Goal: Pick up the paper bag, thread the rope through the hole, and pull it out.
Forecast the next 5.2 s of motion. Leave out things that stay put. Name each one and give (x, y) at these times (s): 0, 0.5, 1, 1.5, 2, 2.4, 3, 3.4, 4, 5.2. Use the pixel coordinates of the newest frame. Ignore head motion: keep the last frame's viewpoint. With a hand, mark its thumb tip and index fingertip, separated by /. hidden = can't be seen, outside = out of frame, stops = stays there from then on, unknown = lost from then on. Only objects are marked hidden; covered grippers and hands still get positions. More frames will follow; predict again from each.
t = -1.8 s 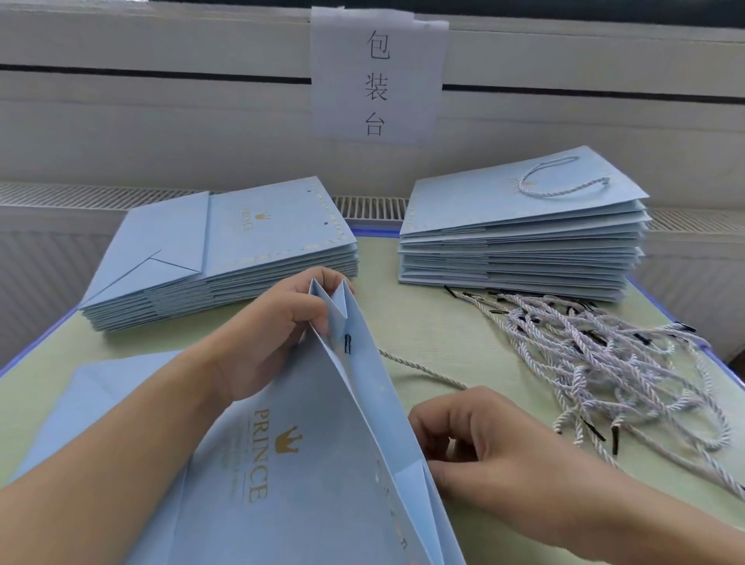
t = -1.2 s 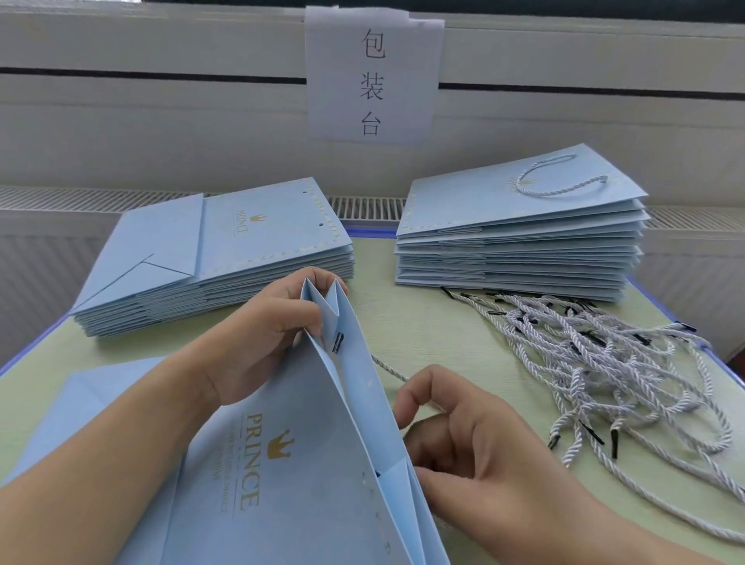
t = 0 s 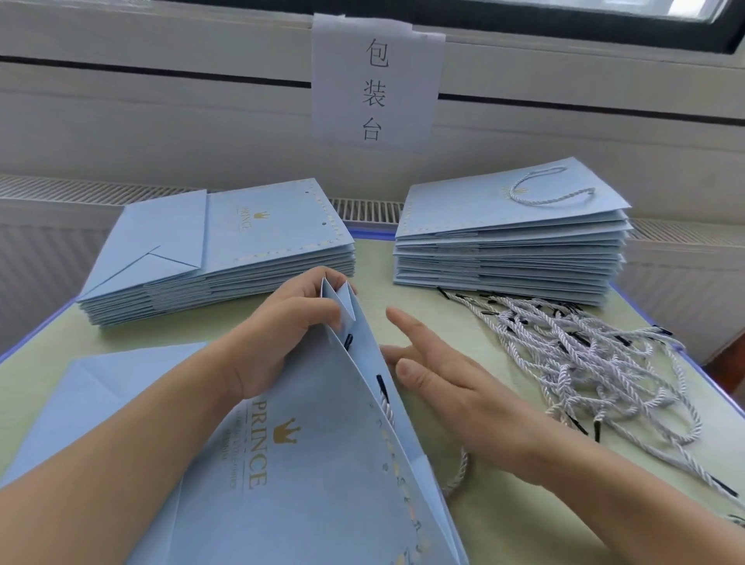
light blue paper bag: (250, 460) (249, 461) (236, 437) (106, 232) (295, 468) (307, 455) (290, 463) stops
white twisted rope with black tips: (461, 468) (493, 371) (462, 365) (415, 385) (359, 409) (387, 411) (346, 443) (327, 452) (320, 450) (317, 448)
white twisted rope with black tips: hidden hidden hidden hidden hidden hidden (487, 322) (495, 321) (459, 352) (437, 354)
left hand: (340, 331)/(358, 302) (348, 333)/(362, 314) (377, 267)/(358, 274) unknown
right hand: (381, 355)/(374, 300) (464, 327)/(447, 324) (432, 312)/(428, 298) (512, 177)/(447, 229) (415, 375)/(414, 325) (428, 292)/(386, 320) (440, 282)/(447, 282) (452, 277)/(441, 269) (428, 350)/(418, 358) (388, 356)/(386, 351)

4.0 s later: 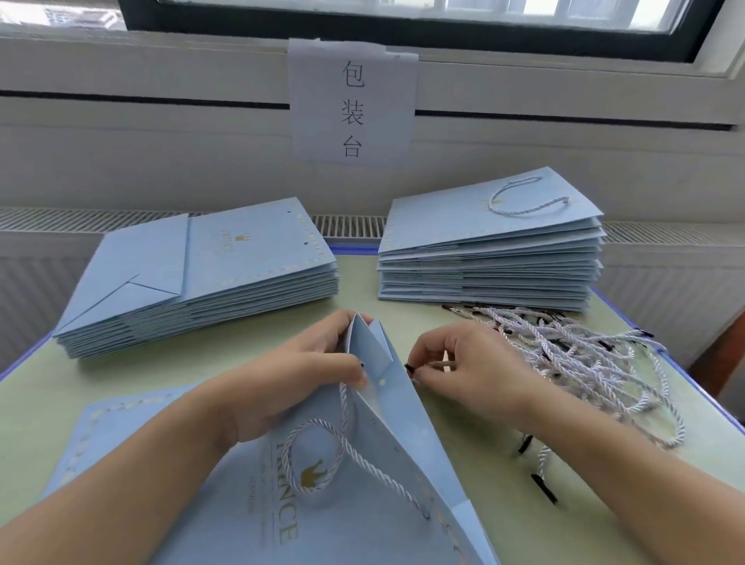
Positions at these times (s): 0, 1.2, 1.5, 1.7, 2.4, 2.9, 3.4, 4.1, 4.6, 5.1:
light blue paper bag: (274, 489) (272, 489) (270, 484) (265, 487) (268, 485) (267, 492) (267, 495) (237, 490) (224, 480) (227, 474)
white twisted rope with black tips: (303, 478) (301, 475) (296, 472) (294, 476) (295, 476) (293, 479) (293, 480) (252, 465) (232, 457) (235, 456)
white twisted rope with black tips: (442, 366) (419, 370) (422, 379) (417, 372) (431, 356) (503, 317) (526, 283) (505, 396) (398, 390) (406, 389)
left hand: (364, 390)/(393, 337) (360, 385)/(381, 351) (359, 384)/(379, 351) (361, 386)/(391, 341) (369, 384)/(389, 347) (365, 387)/(388, 344) (362, 380)/(386, 344) (325, 386)/(352, 338) (287, 368)/(324, 321) (285, 368)/(326, 323)
right hand: (412, 365)/(402, 375) (371, 375)/(369, 370) (373, 396)/(368, 372) (368, 387)/(359, 382) (384, 341)/(388, 347) (538, 302)/(509, 295) (691, 194)/(667, 177) (508, 273)/(514, 274) (398, 413)/(412, 439) (367, 452)/(361, 483)

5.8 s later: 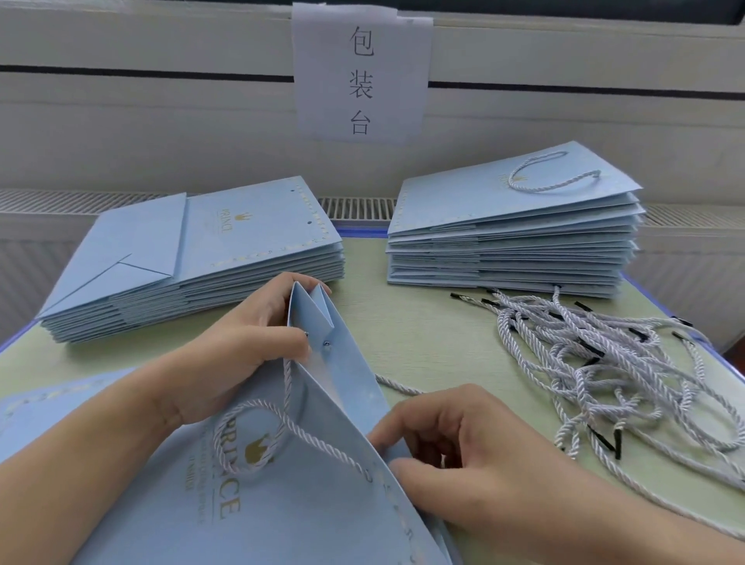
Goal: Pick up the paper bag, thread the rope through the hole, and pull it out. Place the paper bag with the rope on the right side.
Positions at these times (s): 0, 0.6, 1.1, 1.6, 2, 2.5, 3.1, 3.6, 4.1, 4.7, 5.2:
light blue paper bag: (221, 472) (223, 474) (218, 476) (208, 478) (355, 447) (374, 482) (381, 482) (373, 476) (375, 497) (412, 475) (527, 70)
white twisted rope with black tips: (228, 457) (227, 459) (226, 460) (235, 434) (342, 356) (341, 405) (373, 366) (349, 360) (354, 378) (436, 398) (590, 52)
white twisted rope with black tips: (402, 388) (407, 387) (438, 385) (471, 364) hidden hidden hidden hidden hidden hidden hidden
left hand: (301, 367)/(340, 306) (305, 358)/(342, 302) (311, 354)/(341, 306) (334, 279)/(324, 283) (275, 183)/(267, 210) (255, 306)/(240, 276) (349, 349)/(330, 302) (342, 347)/(323, 291) (354, 399)/(335, 335) (381, 331)/(360, 257) (433, 146)/(373, 120)
right hand: (372, 472)/(344, 477) (372, 460)/(372, 462) (452, 410)/(461, 424) (474, 304)/(438, 340) (565, 206)/(409, 261) (460, 314)/(461, 256) (386, 321)/(400, 284) (372, 334)/(407, 283) (373, 365)/(408, 328) (467, 278)/(469, 283) (701, 27)/(691, 37)

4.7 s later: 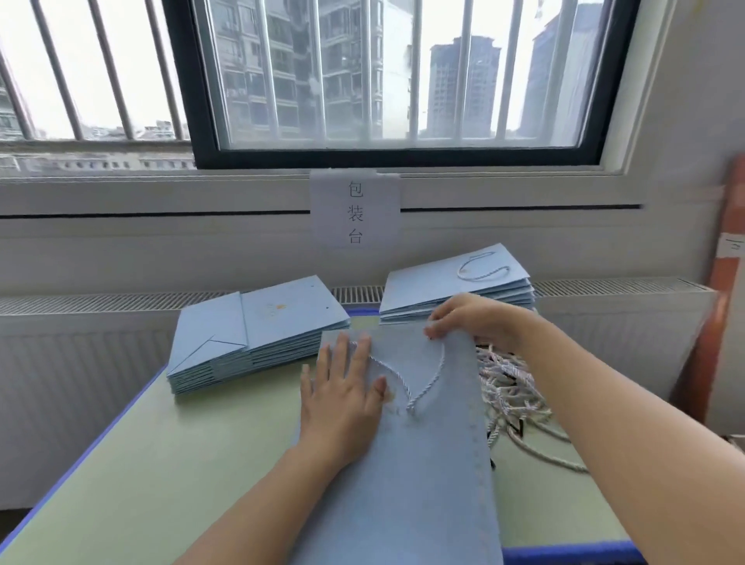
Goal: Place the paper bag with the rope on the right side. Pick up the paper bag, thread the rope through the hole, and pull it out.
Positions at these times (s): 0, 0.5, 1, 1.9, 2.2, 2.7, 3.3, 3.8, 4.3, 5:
light blue paper bag: (402, 448) (443, 226) (442, 253) (453, 268) stops
white twisted rope with black tips: (412, 402) (472, 218) (459, 255) (468, 266) stops
light blue paper bag: (255, 319) (255, 319) (255, 319) (255, 319) (255, 328) (324, 446) (272, 471) (273, 458) (278, 458) (281, 458)
white twisted rope with black tips: hidden hidden hidden hidden hidden hidden (481, 360) (488, 346) (435, 378) (443, 381)
left hand: (378, 367)/(364, 325) (401, 262)/(367, 247) (391, 281)/(380, 272) (354, 301)/(336, 275) (300, 341)/(302, 303) (386, 351)/(370, 315) (388, 384)/(376, 373) (376, 383)/(378, 368) (363, 388)/(379, 363) (355, 386)/(371, 359)
right hand: (425, 333)/(427, 336) (525, 203)/(520, 208) (515, 227)/(509, 249) (462, 258)/(469, 259) (389, 292)/(392, 306) (394, 396)/(373, 391) (459, 334)/(463, 343) (452, 306)/(450, 313) (394, 368)/(388, 361) (361, 389)/(353, 393)

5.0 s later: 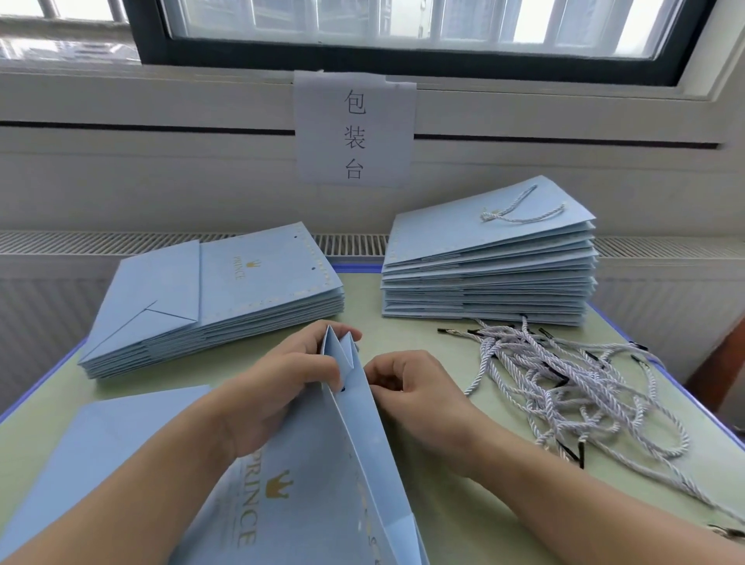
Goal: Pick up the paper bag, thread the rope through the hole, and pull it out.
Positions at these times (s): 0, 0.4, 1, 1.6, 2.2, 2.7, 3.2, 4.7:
white twisted rope with black tips: (473, 386) (472, 386) (476, 387) (467, 395) (436, 368) (476, 311) (417, 376) (427, 404)
left hand: (344, 392)/(369, 344) (337, 392)/(367, 348) (339, 386)/(364, 357) (346, 368)/(367, 349) (340, 363)/(362, 353) (341, 356)/(355, 353) (309, 369)/(333, 355) (316, 364)/(336, 342)
right hand: (352, 388)/(341, 399) (351, 390)/(344, 398) (355, 382)/(353, 367) (336, 394)/(333, 398) (420, 368)/(422, 375) (606, 239)/(581, 230) (414, 348)/(412, 362) (343, 493)/(341, 503)

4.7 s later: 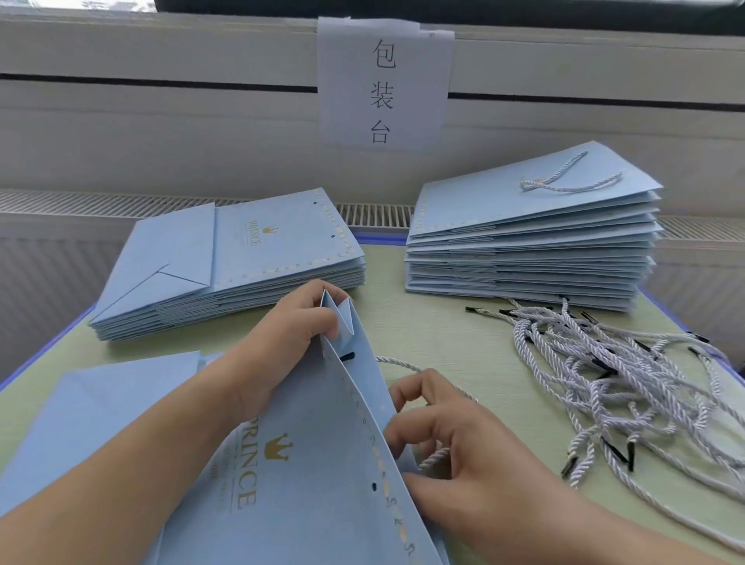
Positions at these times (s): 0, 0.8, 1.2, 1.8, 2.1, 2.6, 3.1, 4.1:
light blue paper bag: (233, 466) (231, 471) (232, 470) (247, 391) (299, 209) (287, 488) (276, 514) (308, 447)
white twisted rope with black tips: (456, 390) (476, 400) (463, 391) (447, 388) (439, 386) (426, 383) (440, 327) (398, 362)
left hand: (333, 338)/(354, 316) (348, 331)/(361, 320) (367, 301)/(373, 317) (337, 167)/(312, 135) (341, 85)/(293, 82) outside outside (379, 285)/(379, 289)
right hand: (358, 481)/(356, 493) (452, 359)/(480, 417) (443, 348)/(440, 370) (432, 284)/(416, 260) (473, 207)/(477, 180) (418, 416)/(419, 426) (429, 280)/(402, 295) (452, 368)/(429, 352)

